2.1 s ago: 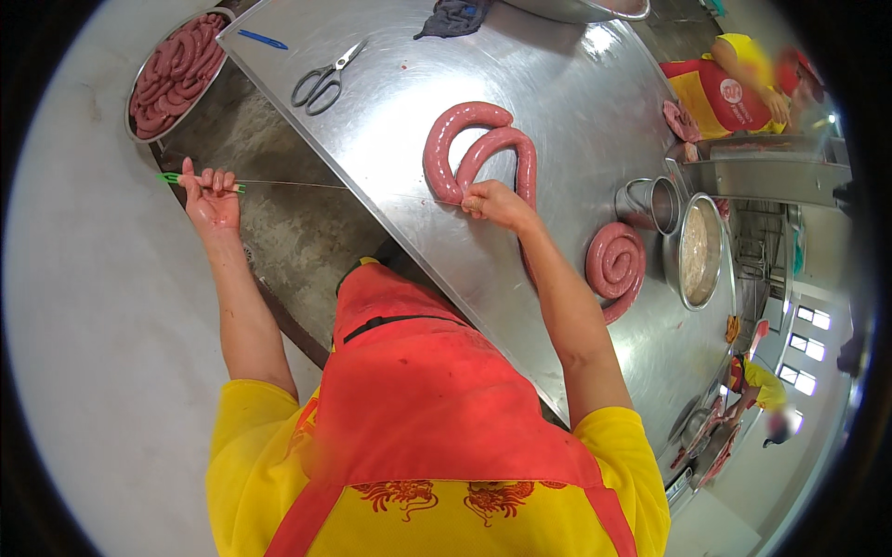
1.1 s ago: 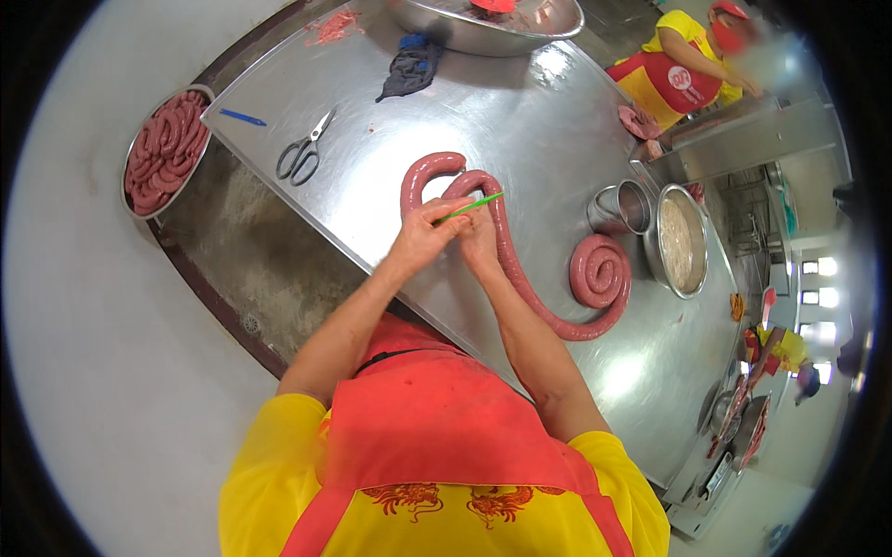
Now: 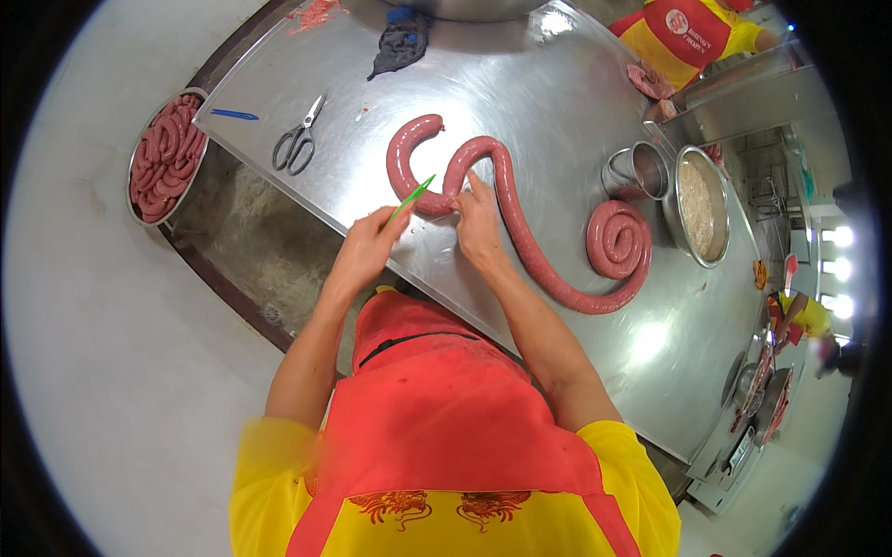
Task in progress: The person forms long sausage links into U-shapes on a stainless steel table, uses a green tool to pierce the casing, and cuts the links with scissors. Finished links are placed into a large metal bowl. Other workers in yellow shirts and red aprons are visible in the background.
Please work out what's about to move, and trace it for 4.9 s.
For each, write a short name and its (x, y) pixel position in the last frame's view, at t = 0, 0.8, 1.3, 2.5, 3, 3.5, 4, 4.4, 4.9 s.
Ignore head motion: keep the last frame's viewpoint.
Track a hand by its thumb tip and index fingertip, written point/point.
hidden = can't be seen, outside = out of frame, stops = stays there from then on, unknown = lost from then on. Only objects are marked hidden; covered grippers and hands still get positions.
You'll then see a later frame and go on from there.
long coiled sausage: (517, 230) (531, 251) (525, 247) (537, 265) (538, 267) (535, 260) (533, 259) (532, 257) (513, 206)
green netting needle with string: (407, 205) (415, 22) hidden hidden (411, 261) (414, 257) (417, 253) (485, 185) (402, 225)
left hand: (399, 219)/(396, 228) (432, 39)/(458, 79) outside/(537, 3) (448, 139)/(457, 144) (407, 267)/(404, 282) (434, 134)/(444, 147) (418, 263)/(419, 277) (487, 186)/(488, 181) (401, 229)/(409, 241)
right hand: (458, 201)/(460, 201) (482, 218)/(487, 208) (453, 203)/(461, 209) (482, 200)/(477, 205) (486, 215)/(482, 214) (478, 213)/(476, 214) (481, 212)/(479, 213) (477, 206)/(475, 205) (474, 207)/(467, 190)

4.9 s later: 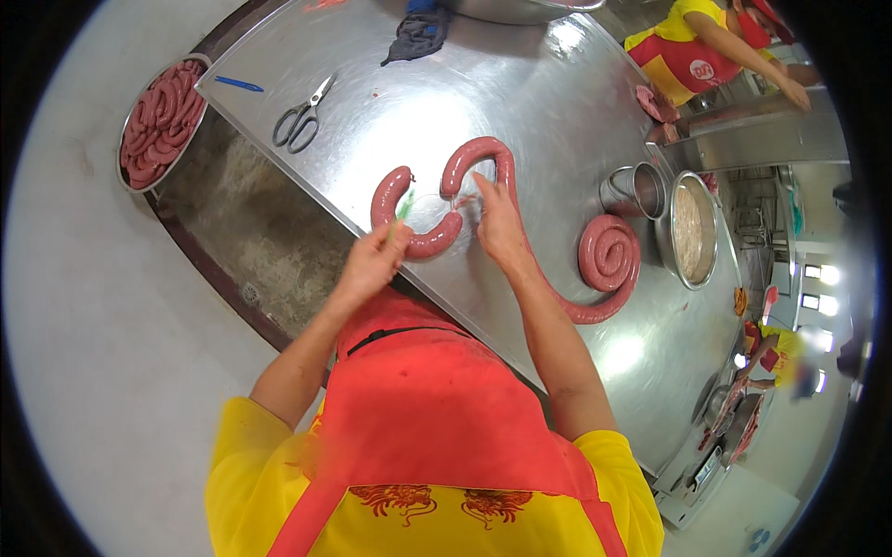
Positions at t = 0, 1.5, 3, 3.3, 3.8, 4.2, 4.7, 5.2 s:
long coiled sausage: (513, 209) (511, 245) (521, 251) (512, 243) (509, 251) (507, 243) (464, 170) (473, 247)
green netting needle with string: (401, 216) (349, 184) (227, 210) (293, 236) (383, 186) (339, 99) (292, 142) (374, 67)
left hand: (401, 220)/(406, 233) (350, 193)/(353, 188) (229, 207)/(241, 193) (296, 249)/(305, 244) (383, 187)/(385, 170) (346, 123)/(355, 127) (298, 138)/(308, 150) (408, 77)/(364, 73)
right hand: (474, 206)/(468, 188) (415, 203)/(417, 199) (397, 231)/(404, 239) (395, 203)/(393, 210) (406, 189)/(400, 182) (388, 183)/(385, 195) (472, 136)/(479, 132) (474, 273)/(479, 271)

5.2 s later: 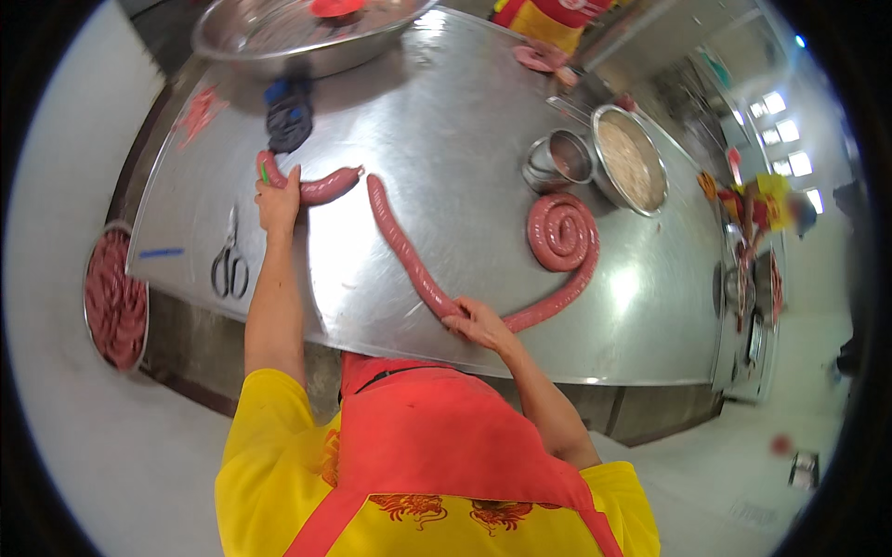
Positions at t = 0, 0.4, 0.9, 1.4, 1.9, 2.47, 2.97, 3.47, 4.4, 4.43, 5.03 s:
long coiled sausage: (435, 297) (435, 332) (495, 316) (493, 314) (486, 303) (476, 298) (490, 305) (449, 333) (457, 326) (457, 326) (515, 315)
green netting needle with string: (265, 177) (378, 138) (430, 274) (374, 256) (409, 346) (313, 347) (360, 408) (318, 419) (216, 399) (249, 393) (419, 266)
left hand: (298, 171)/(259, 185) (374, 158)/(374, 136) (426, 269)/(429, 257) (384, 265)/(392, 262) (420, 358)/(423, 355) (313, 332)/(324, 322) (366, 418)/(365, 412) (328, 410)/(332, 403) (227, 416)/(246, 417) (257, 408)/(272, 413) (406, 278)/(406, 261)
right hand: (448, 319)/(452, 312) (439, 351)/(456, 337) (424, 295)/(434, 294) (411, 309)/(432, 296) (409, 293)/(418, 287) (415, 263)/(412, 266) (399, 310)/(410, 298) (398, 289)/(395, 297) (394, 284)/(395, 291) (393, 287)/(393, 297) (385, 292)/(377, 289)

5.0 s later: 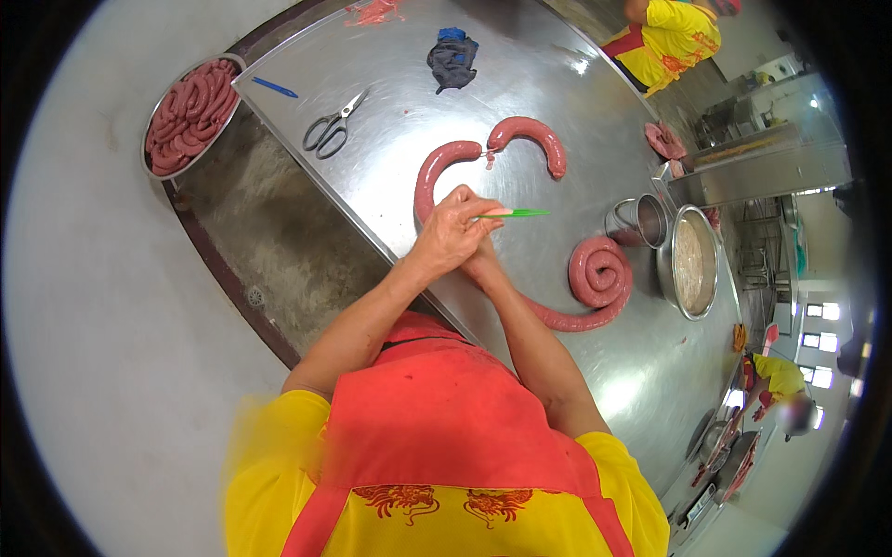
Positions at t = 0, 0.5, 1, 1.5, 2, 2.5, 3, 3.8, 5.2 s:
long coiled sausage: (544, 316) (527, 283) (537, 322) (523, 326) (518, 327) (526, 325) (516, 323) (529, 345) (532, 352)
green netting needle with string: (502, 213) (184, 170) (404, 227) (349, 113) (441, 172) (498, 215) (494, 230) (488, 254) (471, 307)
left hand: (486, 215)/(493, 203) (188, 176)/(214, 181) (398, 241)/(398, 256) (362, 143)/(370, 148) (394, 228)/(396, 228) (483, 231)/(486, 221) (383, 107)/(384, 139) (473, 280)/(475, 272) (454, 315)/(453, 315)
right hand: (450, 229)/(444, 223) (437, 228)/(440, 231) (457, 230)/(462, 228) (429, 226)/(428, 232) (448, 231)/(447, 228) (463, 226)/(449, 225) (464, 225)/(457, 227) (460, 262)/(449, 265) (457, 256)/(442, 274)

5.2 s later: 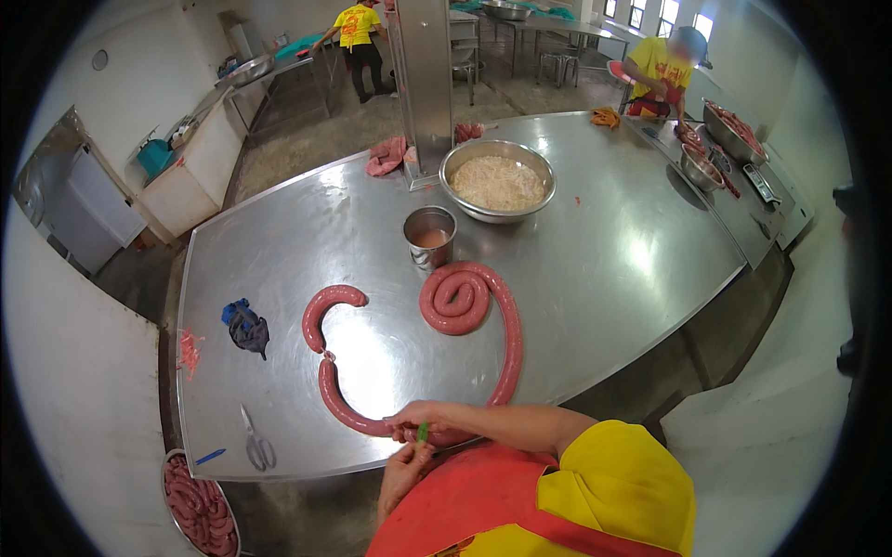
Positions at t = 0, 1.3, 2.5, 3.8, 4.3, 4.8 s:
long coiled sausage: (503, 390) (513, 366) (480, 357) (532, 379) (517, 381) (499, 404)
green netting needle with string: (421, 439) (311, 427) (311, 427) (333, 415) (370, 386) (312, 412)
black-handled scissors: (256, 440) (256, 440) (356, 435) (284, 434) stops
left hand: (425, 451)/(427, 449) (278, 437)/(275, 434) (379, 438)/(371, 413) (348, 428)/(346, 424) (380, 398)/(380, 391) (305, 407)/(313, 395)
right hand: (386, 421)/(396, 438) (413, 400)/(413, 396) (368, 384)/(355, 373) (431, 390)/(440, 380) (403, 424)/(394, 417) (444, 375)/(443, 376)

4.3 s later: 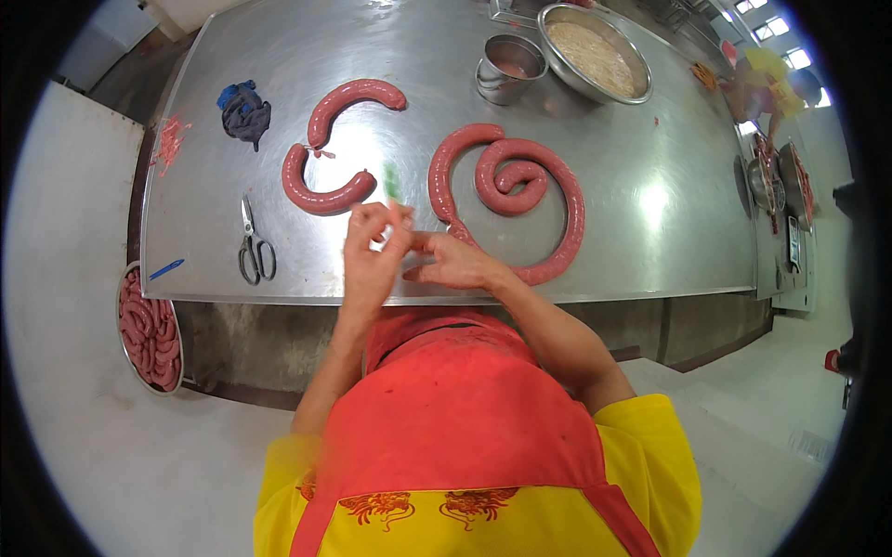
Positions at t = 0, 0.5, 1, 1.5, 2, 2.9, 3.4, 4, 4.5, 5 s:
long coiled sausage: (560, 260) (518, 275) (564, 222) (561, 201) (556, 184) (558, 216) (562, 197) (555, 205) (565, 210) (550, 205)
green netting needle with string: (394, 202) (302, 221) (366, 168) (347, 207) (362, 322) (517, 220) (291, 316) (496, 205) (229, 250) (464, 195)
left hand: (402, 221)/(402, 213) (294, 213)/(308, 198) (371, 174)/(393, 171) (358, 213)/(373, 211) (366, 327)/(367, 320) (502, 230)/(506, 217) (295, 307)/(303, 317) (480, 217)/(479, 209) (239, 265)/(264, 273) (450, 203)/(451, 187)
right hand: (411, 261)/(402, 249) (469, 219)/(468, 219) (431, 241)/(421, 229) (447, 227)/(460, 217) (454, 218)/(455, 230) (453, 220)/(449, 221) (462, 221)/(464, 231) (470, 209)/(465, 208) (459, 224)/(456, 229) (468, 201)/(469, 189)

